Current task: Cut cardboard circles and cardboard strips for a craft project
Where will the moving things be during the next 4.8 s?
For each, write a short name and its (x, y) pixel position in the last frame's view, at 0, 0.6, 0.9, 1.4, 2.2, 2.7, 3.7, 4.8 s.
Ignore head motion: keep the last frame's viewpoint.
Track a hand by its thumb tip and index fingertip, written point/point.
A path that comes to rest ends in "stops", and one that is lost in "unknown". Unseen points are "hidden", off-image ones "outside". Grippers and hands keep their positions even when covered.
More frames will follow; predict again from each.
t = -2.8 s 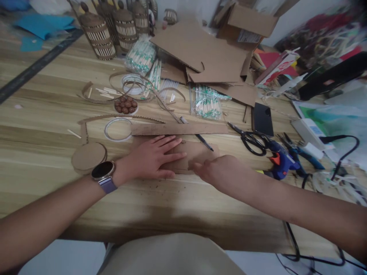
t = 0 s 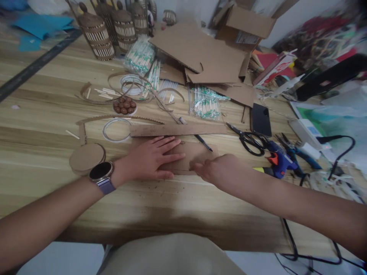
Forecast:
yellow and black utility knife: (260, 170) (261, 171) (265, 173) (269, 174) (277, 175) (286, 178) hidden (250, 172)
left hand: (174, 176)/(184, 156) (183, 178)/(183, 155) (183, 176)/(183, 155) (183, 176)/(183, 155) (183, 176)/(183, 155) (182, 176)/(183, 155) stops
right hand: (213, 169)/(201, 170) (208, 169)/(200, 170) (215, 169)/(203, 170) (217, 170)/(208, 171) (226, 170)/(212, 169) (231, 171)/(219, 172) (240, 172)/(237, 174) (200, 169)/(194, 170)

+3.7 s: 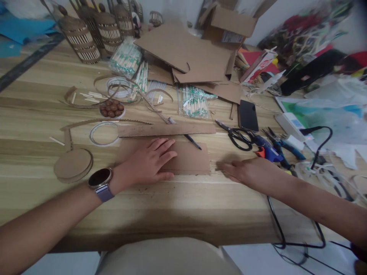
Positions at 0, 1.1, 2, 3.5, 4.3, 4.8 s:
yellow and black utility knife: hidden (235, 167) (258, 167) hidden (232, 167) (245, 166)
right hand: (228, 168)/(226, 170) (189, 167)/(184, 169) (211, 165)/(200, 165) (228, 167)/(226, 167) (187, 168)/(179, 168) (198, 167)/(187, 167)

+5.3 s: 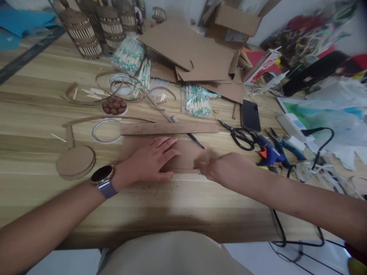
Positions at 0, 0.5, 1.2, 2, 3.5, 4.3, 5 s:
yellow and black utility knife: (264, 167) hidden hidden hidden hidden hidden (236, 167)
rectangular cardboard sheet: (173, 154) (172, 153) (172, 154) (172, 154) (178, 157) (186, 154) (185, 155)
left hand: (170, 172)/(175, 154) (170, 172)/(176, 154) (169, 170)/(175, 153) (170, 172)/(176, 154) (176, 173)/(182, 154) (174, 153)/(176, 149) (173, 154)/(176, 149)
right hand: (212, 167)/(202, 166) (222, 166)/(211, 166) (201, 170)/(201, 165) (184, 166)/(182, 165) (226, 169)/(232, 171) (183, 168)/(179, 168) (189, 167)/(178, 166)

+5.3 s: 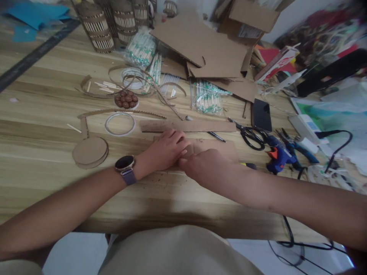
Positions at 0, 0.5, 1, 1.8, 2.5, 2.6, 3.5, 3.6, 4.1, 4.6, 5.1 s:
yellow and black utility knife: (247, 165) (253, 165) (251, 164) (247, 164) (254, 164) (254, 164) (261, 164) (262, 164) (266, 165) (260, 165) (253, 165)
right hand: (198, 164)/(184, 161) (202, 163)/(191, 164) (197, 164)/(192, 166) (199, 163)/(189, 164) (204, 163)/(193, 163) (205, 162)/(192, 162) unknown

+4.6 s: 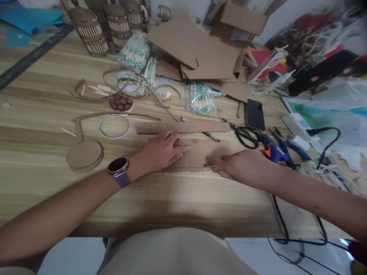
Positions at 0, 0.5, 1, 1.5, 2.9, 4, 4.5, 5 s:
yellow and black utility knife: (253, 163) (246, 163) (240, 163) (252, 164) hidden hidden hidden (229, 161)
right hand: (219, 166)/(212, 163) (192, 163)/(187, 165) (194, 163)/(185, 164) (205, 164)/(191, 162) (191, 161)/(188, 164) (225, 165)/(213, 165) (194, 171)/(193, 167) (186, 164)/(182, 168)

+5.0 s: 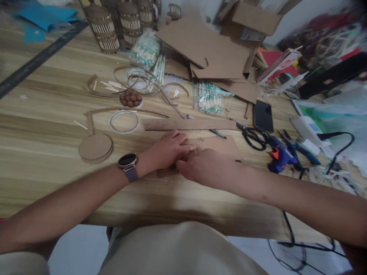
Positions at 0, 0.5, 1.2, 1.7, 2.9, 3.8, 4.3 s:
yellow and black utility knife: (237, 161) (234, 159) (232, 156) (233, 164) (240, 161) (259, 159) (236, 162)
right hand: (192, 162)/(188, 166) (190, 163)/(187, 168) (189, 162)/(186, 168) (191, 168)/(182, 168) (196, 165)/(189, 167) (207, 166)/(201, 165) (191, 164)/(187, 169)

